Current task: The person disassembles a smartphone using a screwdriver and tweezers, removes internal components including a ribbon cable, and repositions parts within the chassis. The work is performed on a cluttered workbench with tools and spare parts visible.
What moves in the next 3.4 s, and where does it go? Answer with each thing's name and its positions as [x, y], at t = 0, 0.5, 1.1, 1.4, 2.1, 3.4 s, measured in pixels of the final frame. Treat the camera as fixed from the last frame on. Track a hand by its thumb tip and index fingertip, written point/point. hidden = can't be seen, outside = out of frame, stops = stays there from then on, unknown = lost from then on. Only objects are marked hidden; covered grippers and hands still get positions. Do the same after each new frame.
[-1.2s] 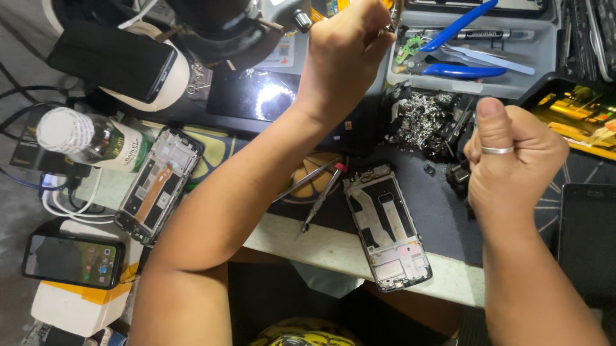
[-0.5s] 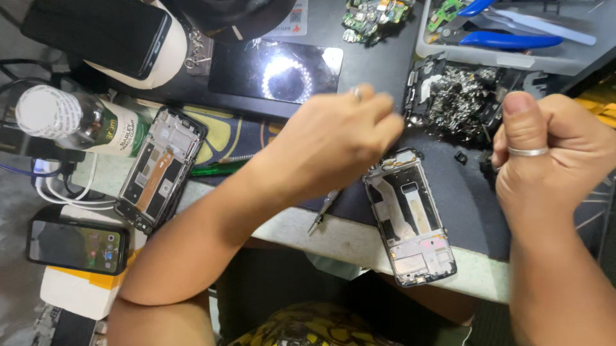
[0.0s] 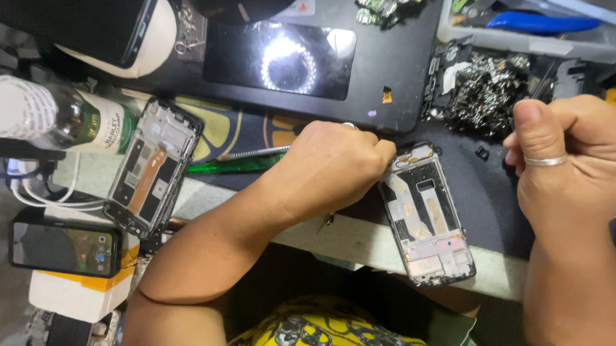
bare smartphone chassis with silver strips and pink patch: [425, 215] [428, 218] [381, 109] [394, 115] [412, 131] [383, 137]
left hand: [370, 160]/[368, 162] [392, 161]/[381, 160] [303, 54]/[297, 55] [306, 69]/[301, 73] [340, 100]/[329, 68] [335, 114]/[332, 94]
right hand: [531, 107]/[527, 139] [506, 110]/[507, 122] [453, 157]/[455, 96] [467, 138]/[470, 95] [482, 141]/[473, 116] [453, 178]/[448, 164]

